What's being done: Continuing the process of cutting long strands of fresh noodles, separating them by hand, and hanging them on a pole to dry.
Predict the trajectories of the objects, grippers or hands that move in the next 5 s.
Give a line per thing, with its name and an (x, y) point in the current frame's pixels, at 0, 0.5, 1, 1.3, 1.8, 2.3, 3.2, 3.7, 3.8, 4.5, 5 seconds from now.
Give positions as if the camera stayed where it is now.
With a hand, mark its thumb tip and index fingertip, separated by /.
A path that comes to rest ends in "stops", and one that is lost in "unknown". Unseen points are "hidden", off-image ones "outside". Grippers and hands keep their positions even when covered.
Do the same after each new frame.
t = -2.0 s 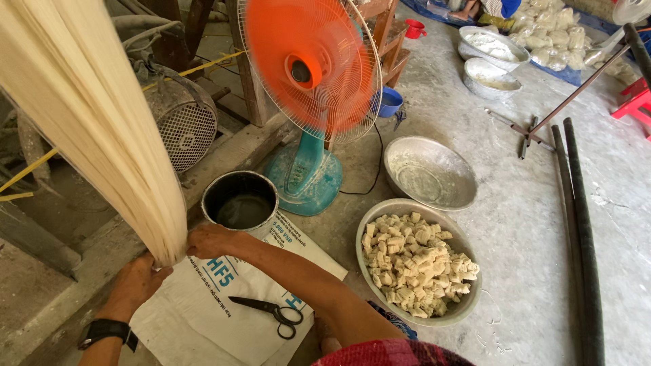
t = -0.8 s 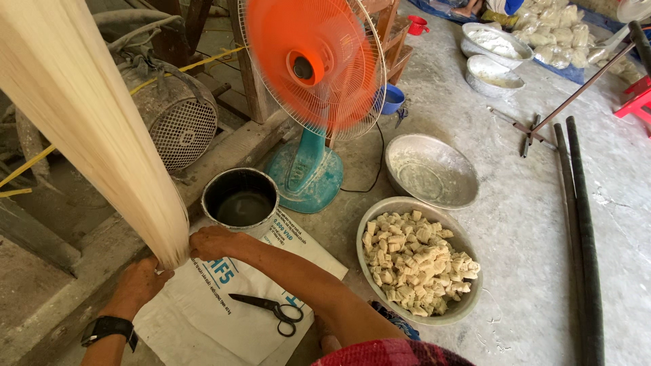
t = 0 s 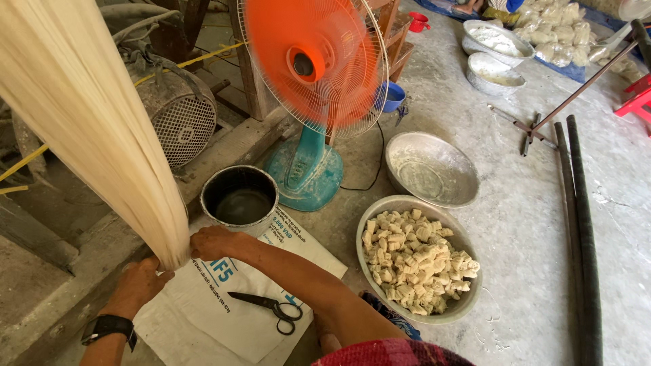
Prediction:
bundle of long pale noodles: (107, 127) (110, 128) (111, 130) (102, 131) (115, 134) (113, 140) (111, 141) (124, 146) (126, 145) (136, 151) (135, 175)
left hand: (179, 275)/(164, 274) (180, 275)/(170, 272) (176, 279)/(172, 274) (175, 282)/(170, 274) (170, 283)/(172, 268) (170, 286)/(171, 270) (167, 283)/(168, 270) (164, 287)/(165, 271) (162, 286)/(166, 270) (144, 271)/(146, 244) (108, 204)/(128, 204)
right hand: (189, 259)/(200, 260) (190, 261)/(200, 261) (198, 261)/(204, 263) (192, 265)/(198, 262) (198, 256)/(205, 259) (201, 262)/(200, 265) (200, 265)/(200, 262) (201, 265)/(207, 264) (201, 266)/(203, 264) (216, 262)/(217, 265) (202, 280)/(211, 280)

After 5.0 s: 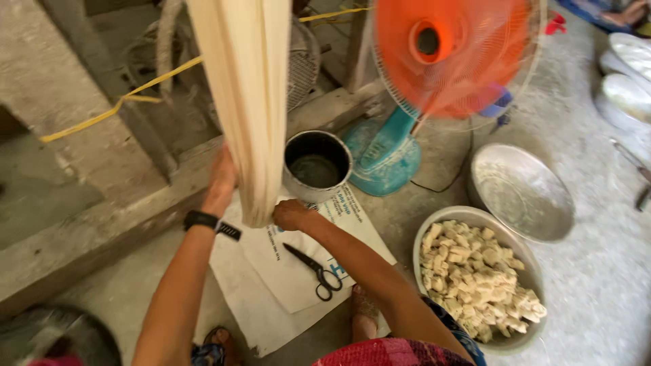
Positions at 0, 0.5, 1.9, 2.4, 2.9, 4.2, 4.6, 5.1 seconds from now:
black scissors: (317, 268) (317, 268) (351, 207) (351, 158) (329, 140) (319, 151) (313, 166) (320, 174)
bundle of long pale noodles: (249, 112) (285, 115) (267, 130) (260, 125) (268, 129) (274, 155) (276, 168) (277, 188)
left hand: (228, 131)/(238, 137) (248, 110)/(278, 104) (300, 157)/(286, 149) (291, 162)/(280, 152) (300, 174)/(291, 158) (297, 188)/(290, 184) (301, 202)/(293, 192) (312, 216)/(305, 205)
right hand: (273, 225)/(279, 227) (300, 260)/(303, 250) (350, 226)/(349, 224) (367, 218)/(369, 170) (347, 205)/(354, 139) (341, 182)/(350, 156) (327, 202)/(345, 171) (320, 210)/(348, 183)

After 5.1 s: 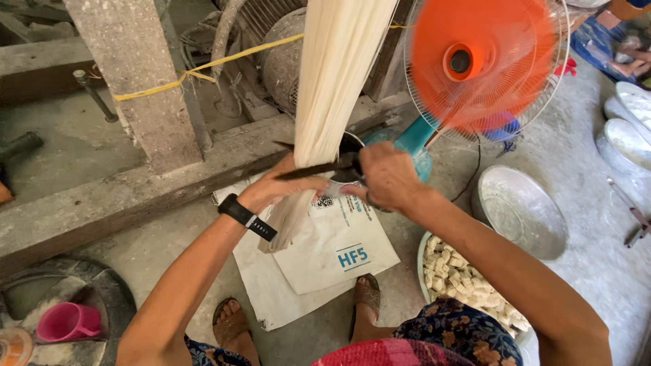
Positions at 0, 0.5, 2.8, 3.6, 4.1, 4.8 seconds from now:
black scissors: (344, 163) (349, 165) hidden hidden hidden (380, 272)
bundle of long pale noodles: (309, 168) (297, 201) hidden hidden hidden hidden
right hand: (341, 193)/(368, 173) (368, 192)/(379, 177) unknown

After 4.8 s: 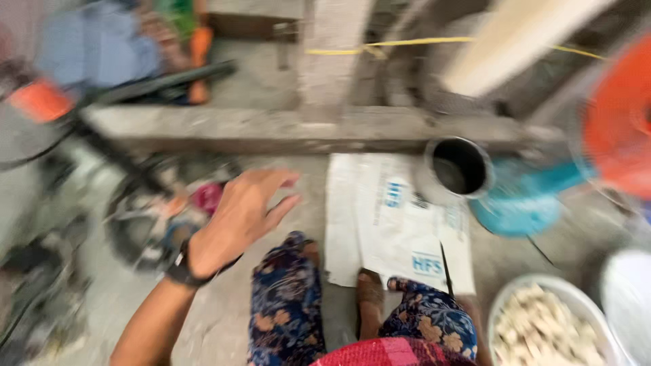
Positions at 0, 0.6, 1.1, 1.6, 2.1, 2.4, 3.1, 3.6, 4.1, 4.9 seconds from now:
black scissors: (449, 280) (450, 210) (396, 238) (394, 248) stops
bundle of long pale noodles: (514, 41) (576, 31) (555, 36) (533, 21) outside outside outside outside outside (511, 4)
left hand: (298, 200)/(297, 184) (527, 108)/(508, 25) (498, 148)/(501, 124) (463, 144)/(465, 121) (465, 138)/(466, 122) (441, 135)/(444, 126) (442, 133)/(444, 126) (440, 131)/(443, 123) (440, 130)/(439, 125) (436, 131)/(436, 127)
right hand: (437, 307)/(443, 296) (440, 230)/(464, 235) (389, 253)/(401, 252) (459, 143)/(464, 121) (454, 129)/(454, 123) (454, 128)/(456, 131) (455, 125)/(460, 132) (454, 122)/(458, 124) (456, 121)/(458, 123) (448, 123)/(452, 127)

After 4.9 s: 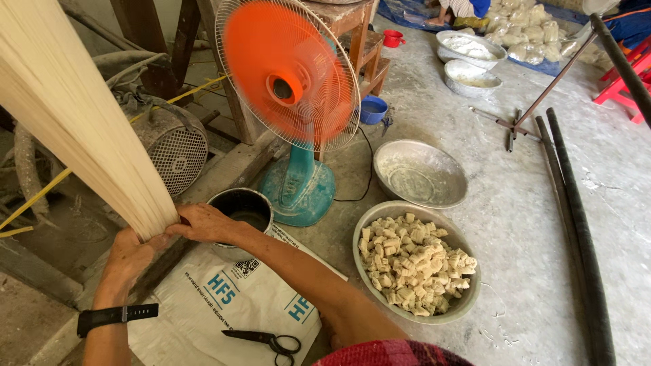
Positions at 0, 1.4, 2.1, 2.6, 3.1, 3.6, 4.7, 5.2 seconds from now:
bundle of long pale noodles: (81, 117) (84, 130) (82, 136) (83, 139) (89, 143) (94, 144) (97, 149) (98, 148)
left hand: (169, 240)/(168, 234) (170, 250)/(173, 244) (173, 251)/(170, 244) (171, 254)/(167, 247) (172, 256)/(167, 248) (173, 258)/(169, 249) (175, 261)/(165, 256) (176, 263)/(166, 258)
right hand: (160, 235)/(173, 228) (164, 244)/(178, 236) (165, 247)/(180, 240) (165, 250)/(181, 241) (167, 251)/(182, 241) (169, 252)/(188, 245) (167, 256)/(191, 252) (169, 256)/(190, 250)

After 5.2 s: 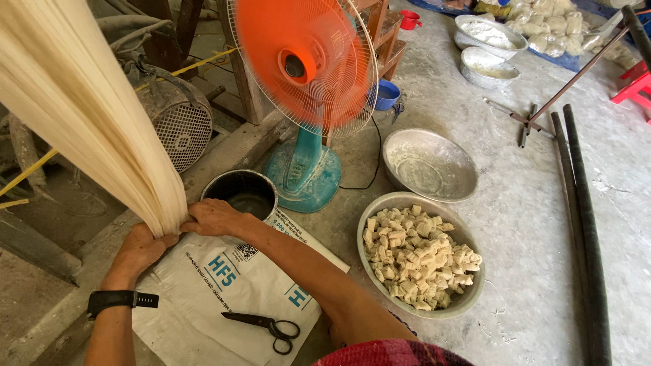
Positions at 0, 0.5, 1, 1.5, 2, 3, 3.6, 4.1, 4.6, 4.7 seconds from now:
bundle of long pale noodles: (100, 117) (108, 120) (105, 123) (105, 125) (107, 127) (105, 133) (105, 136) (115, 134) (117, 138) (121, 139)
left hand: (179, 241)/(169, 235) (180, 242)/(171, 238) (180, 245)/(168, 242) (179, 248)/(169, 240) (180, 248)/(167, 251) (177, 251)/(171, 241) (181, 251)/(176, 242) (181, 250)/(175, 239) (184, 252)/(175, 238) (182, 252)/(173, 243)
right hand: (173, 235)/(194, 229) (173, 234)/(193, 229) (176, 236)/(198, 232) (178, 239)/(200, 233) (179, 240)/(201, 236) (183, 246)/(201, 241) (184, 247)/(202, 240) (184, 247)/(194, 239) stops

